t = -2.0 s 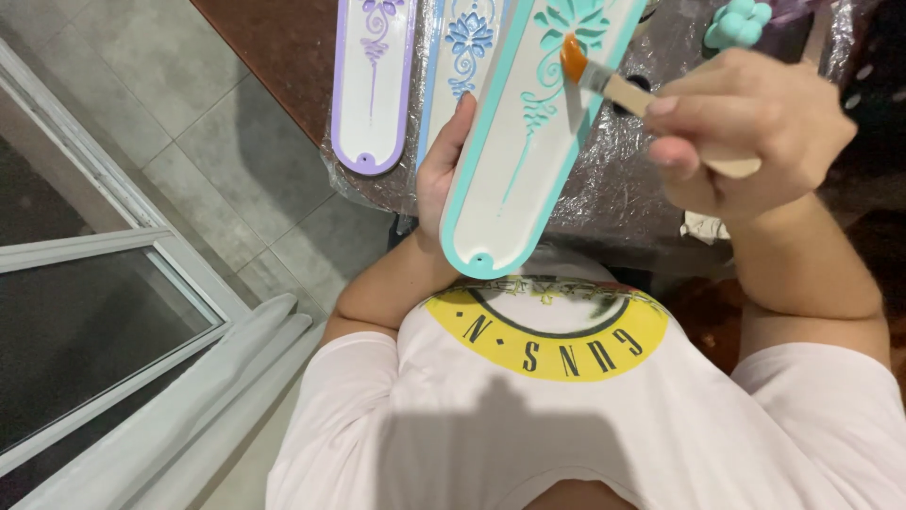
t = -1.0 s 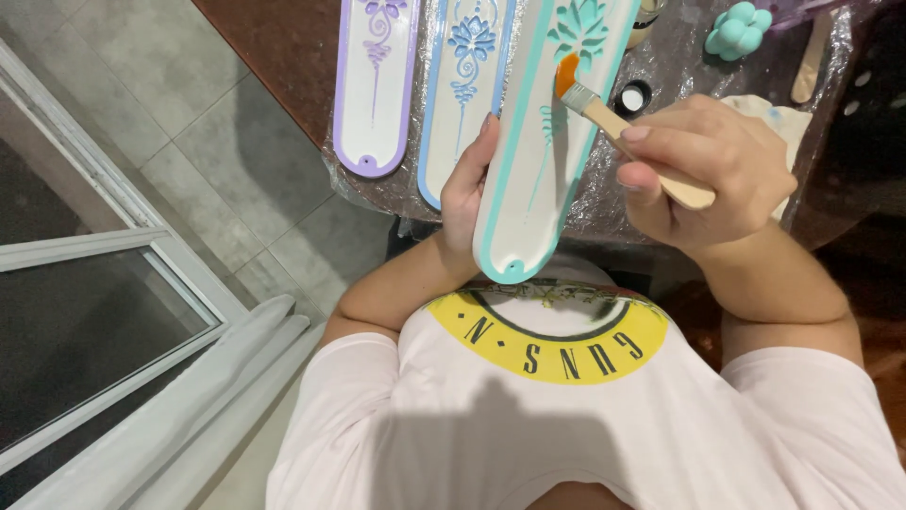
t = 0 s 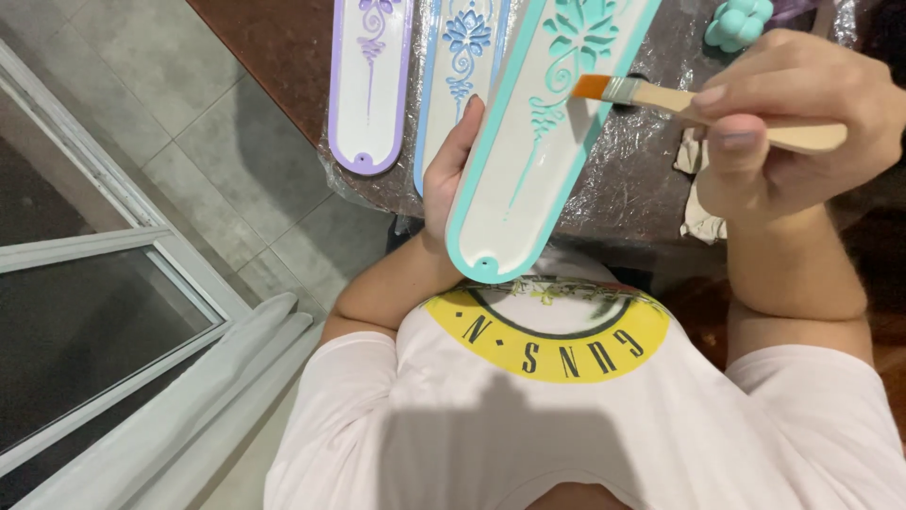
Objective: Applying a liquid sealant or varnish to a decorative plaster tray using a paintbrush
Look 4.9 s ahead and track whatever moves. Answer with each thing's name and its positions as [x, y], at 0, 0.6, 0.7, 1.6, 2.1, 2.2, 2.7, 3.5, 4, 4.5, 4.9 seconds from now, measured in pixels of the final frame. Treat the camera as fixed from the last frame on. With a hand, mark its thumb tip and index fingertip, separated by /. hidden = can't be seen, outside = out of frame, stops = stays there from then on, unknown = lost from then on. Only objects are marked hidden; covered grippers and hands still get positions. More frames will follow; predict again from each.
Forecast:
teal-rimmed white plaster tray: [549, 99] [548, 91] [544, 90] [526, 73] [531, 71] [540, 76] [535, 76] [529, 71] [536, 76] [529, 79] [529, 70]
flat wooden paintbrush with orange bristles: [699, 108] [690, 78] [644, 73] [594, 258] [590, 138] [628, 96] [629, 88] [669, 191] [581, 181] [669, 156] [591, 276]
left hand: [475, 103]/[547, 100] [480, 102]/[553, 94] [480, 105]/[553, 96] [459, 80]/[523, 70] [464, 81]/[534, 58] [473, 86]/[544, 66] [471, 91]/[533, 75] [460, 83]/[524, 67] [470, 88]/[538, 82] [460, 89]/[528, 74] [464, 76]/[531, 73]
right hand: [721, 117]/[696, 92] [723, 102]/[706, 69] [677, 108]/[663, 71] [603, 298]/[597, 267] [597, 101]/[589, 117] [643, 62]/[624, 71] [624, 119]/[640, 82] [739, 204]/[728, 184] [601, 141]/[581, 160] [704, 167]/[667, 140] [613, 300]/[598, 277]

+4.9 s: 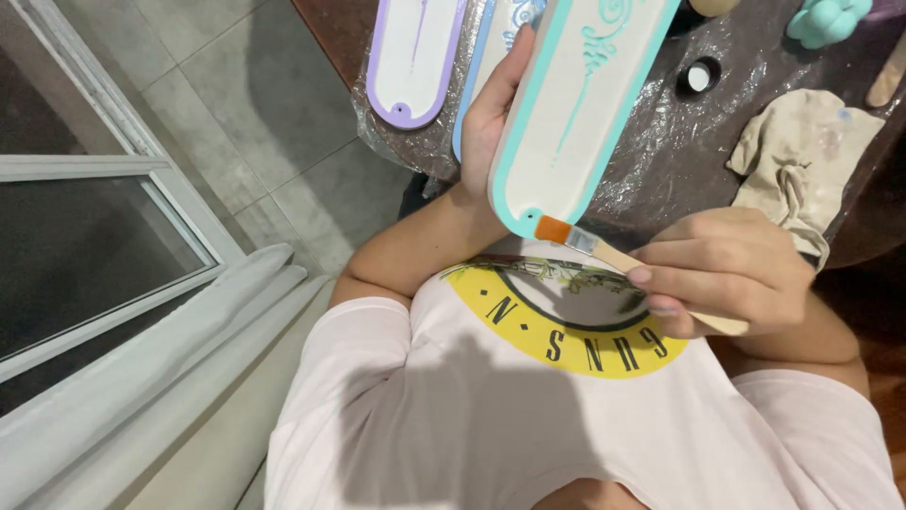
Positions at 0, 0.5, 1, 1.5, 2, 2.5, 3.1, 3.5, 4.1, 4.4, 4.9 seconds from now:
teal-rimmed white plaster tray: [600, 38] [606, 38] [600, 39] [599, 34] [600, 27] [592, 27] [586, 25] [586, 26] [583, 25] [586, 26] [593, 37]
flat wooden paintbrush with orange bristles: [637, 271] [626, 264] [618, 269] [607, 275] [636, 181] [625, 254] [620, 260] [630, 277] [632, 273] [645, 272] [698, 219]
left hand: [526, 36]/[603, 41] [532, 38]/[616, 43] [529, 42]/[608, 54] [528, 38]/[611, 49] [530, 32]/[615, 53] [521, 31]/[602, 40] [515, 31]/[596, 42] [515, 32]/[590, 38] [506, 25]/[579, 21] [506, 27]/[581, 21] [516, 36]/[586, 33]
right hand: [661, 299]/[644, 273] [646, 286]/[632, 266] [643, 327]/[635, 289] [616, 320]/[614, 299] [675, 144]/[652, 163] [648, 281]/[634, 258] [635, 300]/[633, 276] [648, 312]/[642, 285] [663, 305]/[643, 282] [677, 303]/[653, 278] [743, 240]/[707, 224]

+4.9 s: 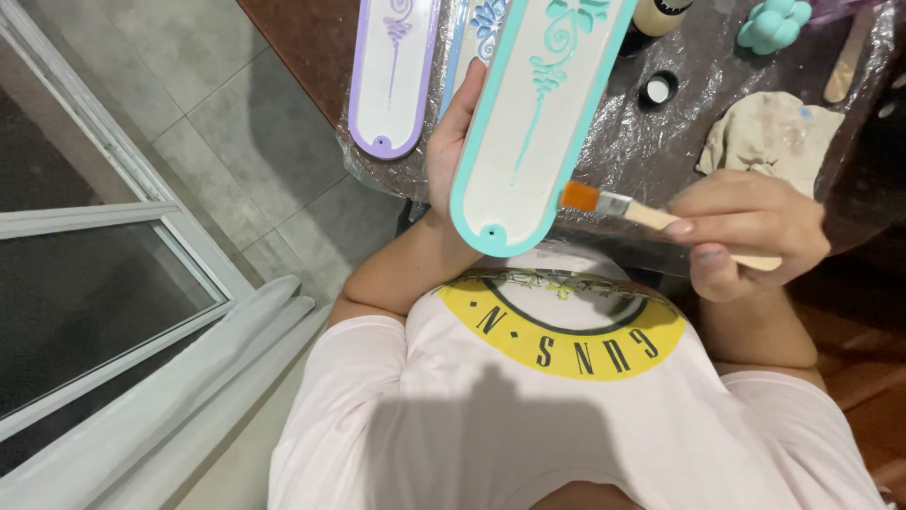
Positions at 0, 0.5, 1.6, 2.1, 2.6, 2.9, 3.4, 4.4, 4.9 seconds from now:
teal-rimmed white plaster tray: [551, 62] [558, 63] [548, 68] [559, 64] [563, 60] [562, 60] [566, 59] [582, 61] [591, 72]
flat wooden paintbrush with orange bristles: [665, 224] [687, 158] outside outside outside outside outside [826, 23] outside
left hand: [480, 67]/[544, 59] [482, 69]/[558, 56] [475, 79]/[542, 60] [486, 73]/[551, 50] [490, 69]/[559, 46] [490, 68]/[556, 45] [499, 64]/[562, 47] [516, 67]/[577, 55] [526, 79]/[584, 74]
right hand: [708, 241]/[676, 227] [740, 100]/[699, 135] outside outside outside outside outside [867, 50]/[849, 26] [739, 1]/outside

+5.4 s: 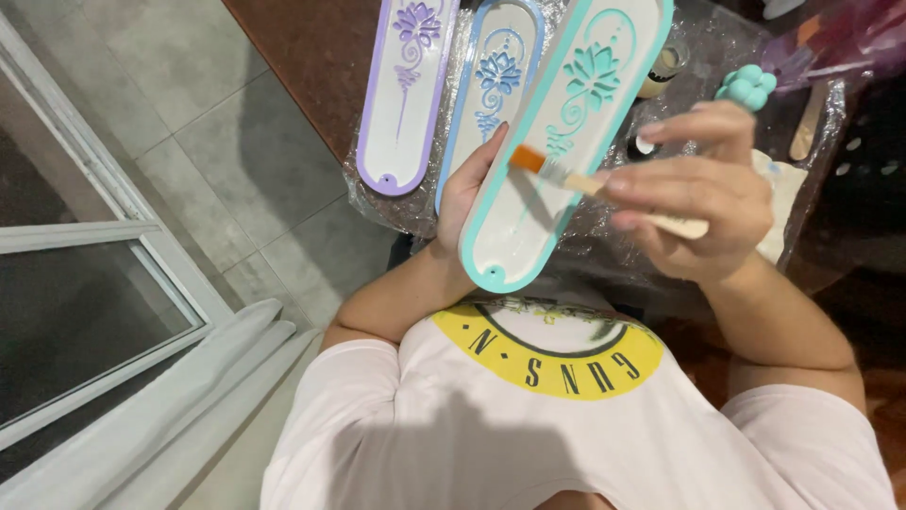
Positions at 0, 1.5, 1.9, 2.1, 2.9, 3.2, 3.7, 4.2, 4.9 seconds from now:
teal-rimmed white plaster tray: [565, 132] [562, 123] [572, 124] [574, 127] [582, 135] [583, 132] [582, 161] [587, 153] [573, 149]
flat wooden paintbrush with orange bristles: [604, 191] [591, 273] [614, 171] [594, 208] [694, 109] [799, 22] [765, 68] [868, 50] [873, 61]
left hand: [508, 126]/[568, 124] [510, 122]/[546, 127] [516, 126]/[552, 136] [520, 121]/[588, 116] [522, 133]/[575, 135] [523, 126]/[582, 131] [531, 150]/[585, 152] [531, 136]/[588, 144] [518, 128]/[578, 134]
right hand: [615, 221]/[616, 194] [614, 297]/[594, 274] [637, 196]/[623, 181] [613, 225]/[596, 210] [718, 105]/[702, 97] [825, 26]/[809, 8] [780, 74]/[770, 57] [869, 58]/[859, 44] [865, 74]/[844, 66]

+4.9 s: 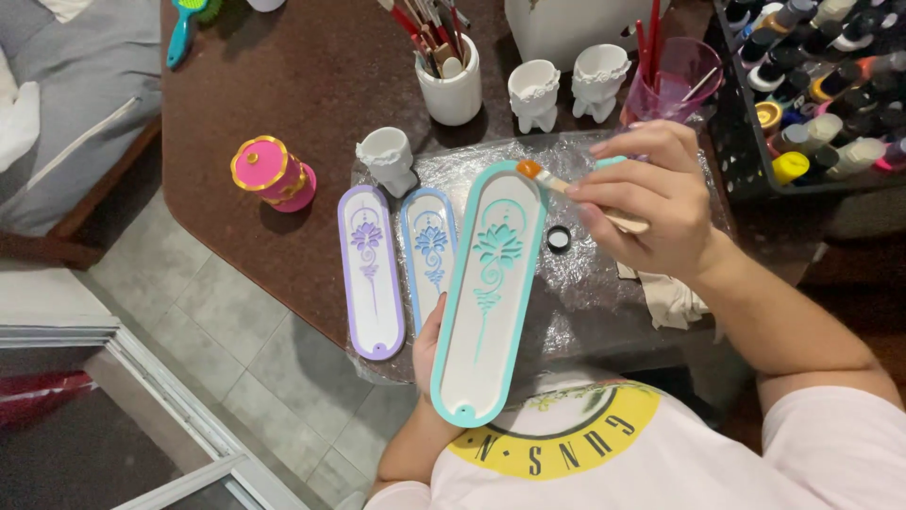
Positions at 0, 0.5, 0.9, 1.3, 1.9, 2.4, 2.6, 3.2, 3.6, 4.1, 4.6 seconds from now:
teal-rimmed white plaster tray: [490, 289] [481, 282] [481, 280] [474, 282] [467, 274] [470, 270] [468, 271] [457, 272] [458, 276] stops
flat wooden paintbrush with orange bristles: [580, 195] [591, 254] [589, 272] [623, 114] [559, 198] [565, 183] [548, 218] [585, 161] [557, 158] [542, 175] [552, 163]
left hand: [446, 292]/[487, 278] [437, 293]/[476, 273] [436, 296]/[476, 277] [430, 293]/[470, 271] [421, 297]/[456, 271] stops
right hand: [577, 205]/[572, 201] [591, 264]/[580, 257] [594, 283]/[582, 274] [607, 103]/[627, 104] [557, 200]/[548, 202] [570, 191]/[552, 188] [549, 229]/[535, 223] [588, 157]/[574, 159] [555, 146]/[552, 151] [534, 169]/[539, 169] [549, 151]/[549, 151]

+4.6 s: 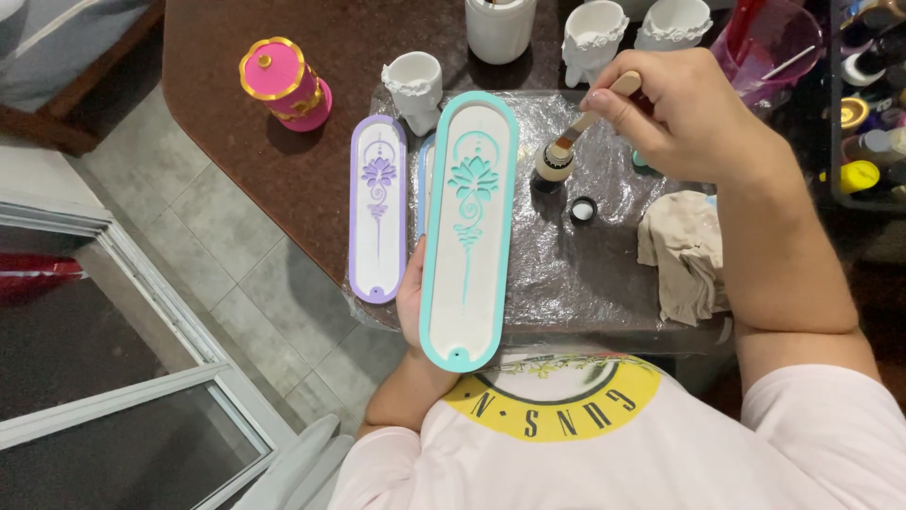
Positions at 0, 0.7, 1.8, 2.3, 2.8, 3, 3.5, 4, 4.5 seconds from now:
teal-rimmed white plaster tray: [469, 228] [483, 226] [487, 229] [489, 226] [500, 223] [495, 214] [475, 223] [485, 229] [489, 228]
flat wooden paintbrush with orange bristles: [593, 113] [555, 127] [543, 145] [524, 137] [549, 119] [559, 111] [588, 90] [537, 131] [538, 148]
left hand: [426, 239]/[465, 216] [440, 238]/[479, 217] [442, 241]/[481, 222] [445, 239]/[485, 218] [459, 234]/[494, 209] [456, 234]/[491, 211] [434, 235]/[478, 214] [443, 243]/[484, 224] [447, 243]/[485, 220]
right hand: [592, 98]/[592, 100] [565, 139]/[563, 124] [545, 149]/[541, 152] [520, 168]/[520, 149] [472, 138]/[506, 165] [493, 103]/[534, 139] [597, 89]/[584, 69] [547, 149]/[523, 124] [551, 150]/[530, 141]

